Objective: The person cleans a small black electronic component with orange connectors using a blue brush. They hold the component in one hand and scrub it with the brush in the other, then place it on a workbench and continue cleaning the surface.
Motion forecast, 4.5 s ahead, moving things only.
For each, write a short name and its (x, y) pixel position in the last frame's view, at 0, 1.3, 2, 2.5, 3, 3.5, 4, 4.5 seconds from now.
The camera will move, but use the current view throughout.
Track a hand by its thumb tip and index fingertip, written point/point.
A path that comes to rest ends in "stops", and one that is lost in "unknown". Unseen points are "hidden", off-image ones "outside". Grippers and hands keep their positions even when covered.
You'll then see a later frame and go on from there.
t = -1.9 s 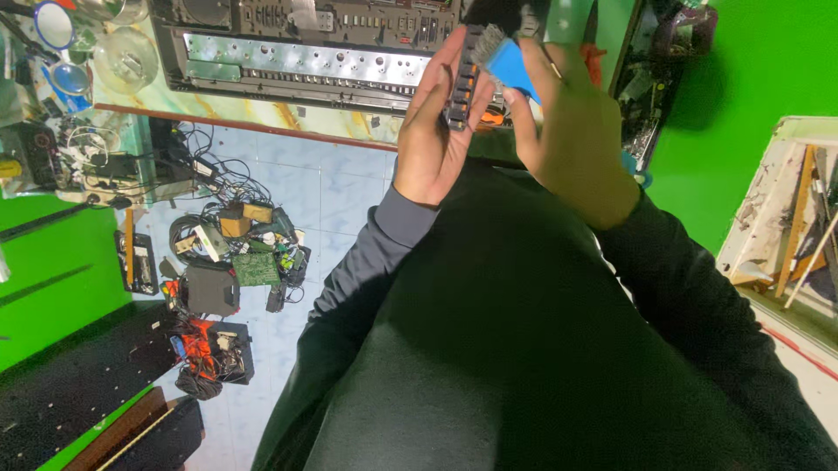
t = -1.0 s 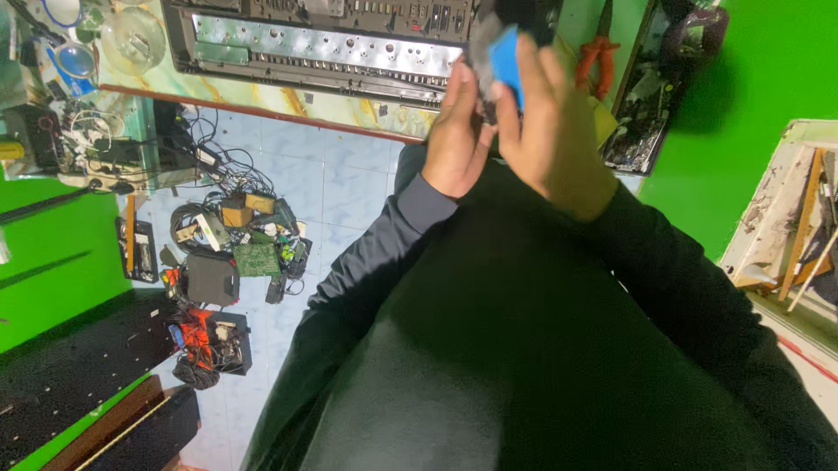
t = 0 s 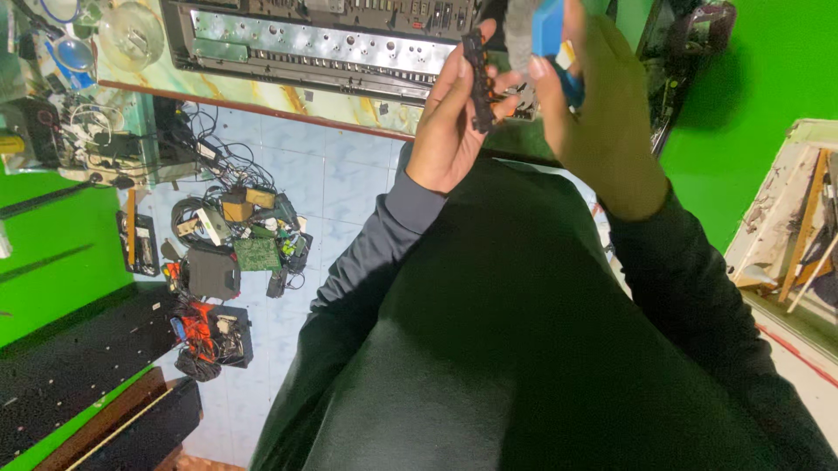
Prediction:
blue cleaning brush: (550, 39) (522, 57) (537, 95) (516, 102) (495, 107) (491, 83) (462, 72) (370, 53)
black button strip with orange connectors: (478, 81) (482, 85) (450, 87) (467, 95) (466, 90) (467, 94) (436, 82) (353, 19)
left hand: (461, 68)/(484, 29) (459, 62)/(486, 52) (420, 50)/(484, 35) (432, 60)/(487, 47) (431, 67)/(482, 36) (433, 59)/(484, 44) (403, 62)/(451, 26) outside
right hand: (539, 69)/(560, 3) (525, 87)/(536, 34) (532, 125)/(543, 90) (514, 139)/(535, 71) (494, 136)/(509, 67) (493, 123)/(510, 53) (467, 115)/(488, 36) (374, 90)/(382, 15)

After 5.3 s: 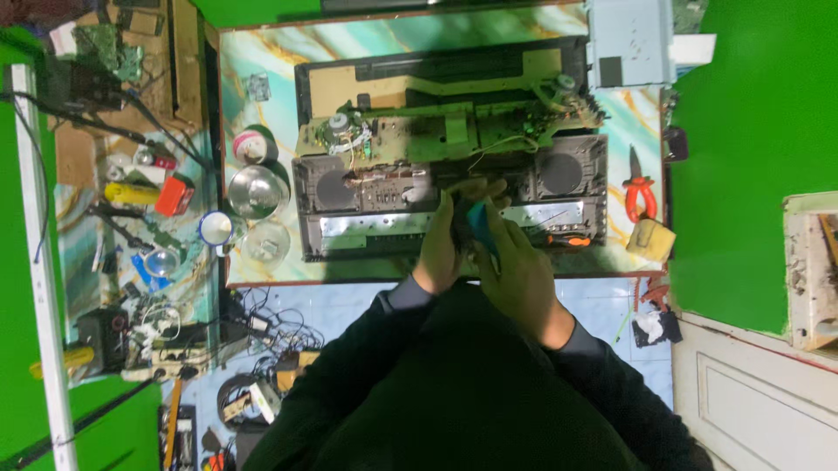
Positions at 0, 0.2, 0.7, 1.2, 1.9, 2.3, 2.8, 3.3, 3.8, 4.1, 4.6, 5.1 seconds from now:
blue cleaning brush: (481, 225) (481, 240) (498, 197) (531, 190) (539, 176) (536, 172) (554, 201) (559, 197) (568, 169) (580, 157) (565, 175) (568, 185)
black button strip with orange connectors: (460, 225) (460, 225) (477, 193) (520, 177) (527, 182) (509, 183) (501, 214) (495, 206) (520, 207) (532, 197) (515, 202) (519, 204)
left hand: (442, 191)/(482, 181) (441, 182)/(478, 174) (464, 169)/(495, 164) (513, 155)/(536, 131) (518, 159)/(537, 133) (494, 158)/(514, 134) (493, 168)/(527, 170) (485, 174)/(514, 177) (476, 152)/(533, 145) (462, 138)/(544, 112) (481, 149)/(508, 125) (500, 154)/(499, 126)
right hand: (479, 250)/(489, 203) (479, 257)/(489, 212) (495, 225)/(506, 179) (535, 211)/(548, 165) (539, 201)/(546, 158) (534, 194)/(538, 148) (532, 231)/(522, 204) (528, 239)/(523, 204) (525, 197)/(529, 171) (533, 184)/(543, 153) (526, 189)/(537, 162) (532, 209)/(544, 182)

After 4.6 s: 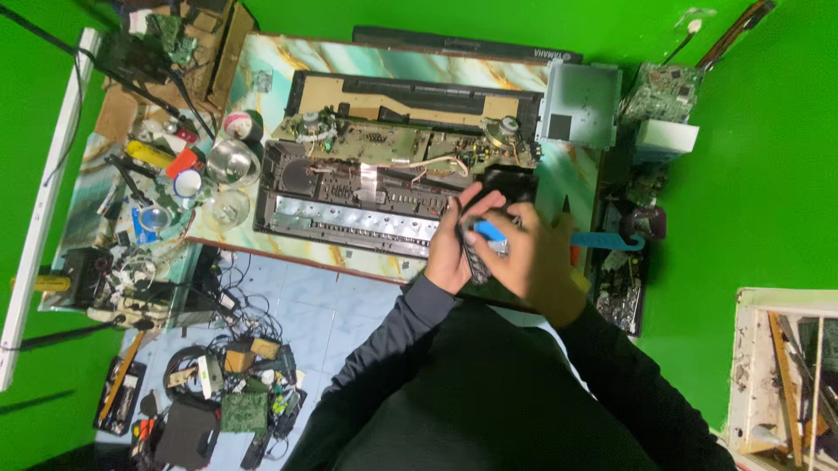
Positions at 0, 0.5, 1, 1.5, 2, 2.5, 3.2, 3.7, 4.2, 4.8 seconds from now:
blue cleaning brush: (508, 234) (508, 243) (507, 262) (476, 257) (415, 267) (391, 309) (370, 323) (340, 304) (315, 287) (274, 289)
black button strip with orange connectors: (473, 254) (474, 255) (440, 240) (427, 255) (370, 266) (341, 304) (324, 325) (301, 299) (294, 274) hidden
left hand: (450, 200)/(480, 187) (463, 208)/(469, 185) (417, 232)/(407, 201) (406, 242)/(406, 224) (352, 275)/(353, 259) (321, 306)/(323, 289) (304, 330)/(302, 312) (281, 306)/(283, 289) (280, 284)/(284, 268) (280, 270)/(291, 258)
right hand: (472, 239)/(486, 218) (473, 257)/(489, 237) (475, 286)/(488, 261) (446, 269)/(451, 263) (383, 272)/(392, 265) (362, 310)/(367, 308) (343, 334)/(355, 325) (314, 311)/(327, 305) (291, 290)/(307, 280) (265, 297)/(280, 274)

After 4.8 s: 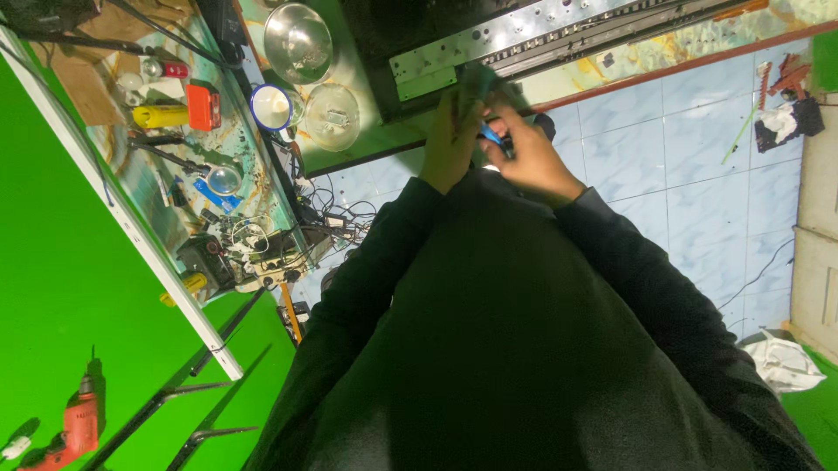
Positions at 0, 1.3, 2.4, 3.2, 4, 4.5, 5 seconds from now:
blue cleaning brush: (492, 133) (621, 95) (658, 37) hidden hidden hidden (689, 40)
left hand: (479, 109)/(474, 88) (537, 78)/(558, 59) (611, 67)/(604, 43) (636, 28)/(625, 24) (634, 34)/(612, 33) (641, 31)/(619, 7) (640, 36)/(618, 5)
right hand: (487, 148)/(487, 111) (673, 99)/(658, 76) (714, 36)/(699, 17) (635, 25)/(627, 10) (639, 17)/(629, 9) (637, 9)/(633, 3) (646, 5)/outside

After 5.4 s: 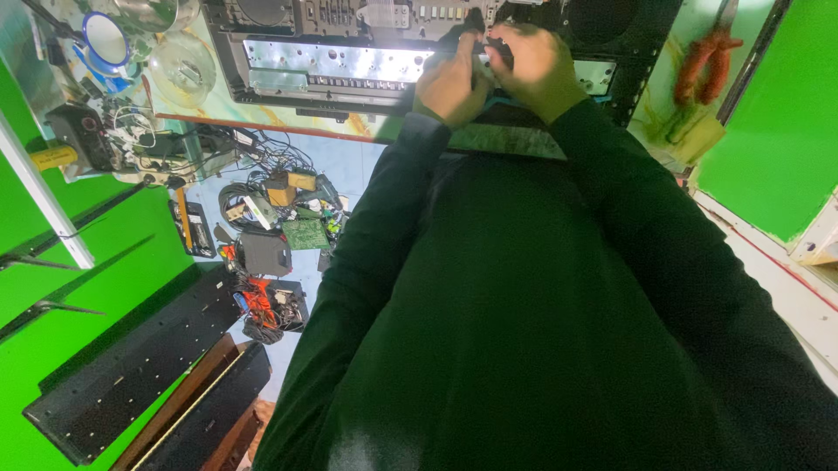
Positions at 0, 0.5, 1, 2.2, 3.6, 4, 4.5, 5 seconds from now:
left hand: (480, 73)/(472, 38) (482, 77)/(475, 37) (484, 75)/(482, 39) (489, 55)/(484, 24) (472, 32)/(478, 22) (457, 27)/(468, 12) (451, 34)/(461, 21) (462, 25)/(486, 21)
right hand: (489, 51)/(492, 38) (490, 33)/(497, 15) (493, 28)/(496, 18) (519, 24)/(513, 41) (509, 16)/(508, 7) (511, 13)/(511, 3) (514, 16)/(517, 6) (530, 57)/(525, 44)

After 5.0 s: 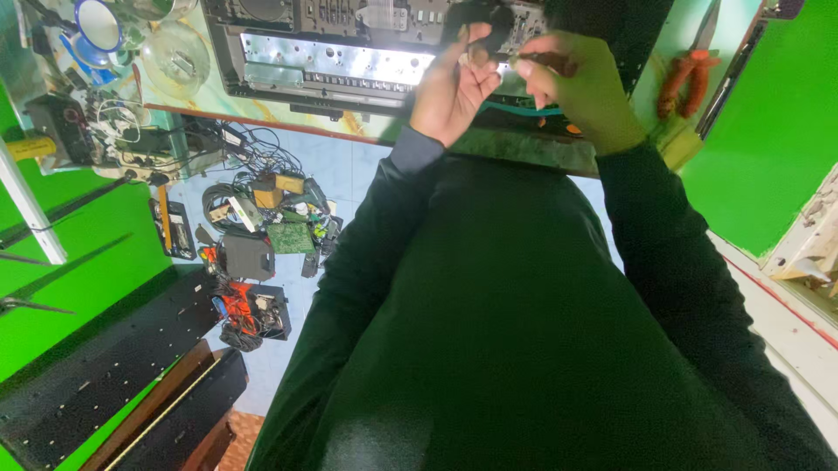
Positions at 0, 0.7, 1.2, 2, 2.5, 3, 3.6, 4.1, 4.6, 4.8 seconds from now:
blue cleaning brush: (516, 110) (516, 110) (498, 108) (444, 62) (360, 87) (329, 92) (319, 91) (326, 88) (352, 85) (297, 89)
small grey button cap: (478, 58) (479, 73) (437, 70) hidden hidden hidden hidden hidden hidden hidden
small grey button cap: (513, 62) (494, 87) (452, 82) hidden hidden hidden hidden hidden hidden hidden
left hand: (458, 37)/(480, 34) (462, 47)/(512, 25) (421, 47)/(461, 5) (377, 27)/outside (306, 19)/(379, 3) (311, 12)/(362, 9) (286, 1)/outside (286, 1)/outside (286, 10)/(354, 16) (299, 30)/(362, 20)
right hand: (522, 70)/(518, 57) (574, 62)/(553, 56) (506, 122)/(512, 94) (467, 96)/(455, 57) (393, 119)/(377, 80) (374, 119)/(354, 85) (358, 131)/(340, 85) (366, 135)/(348, 84) (353, 121)/(375, 101) (318, 111)/(317, 76)

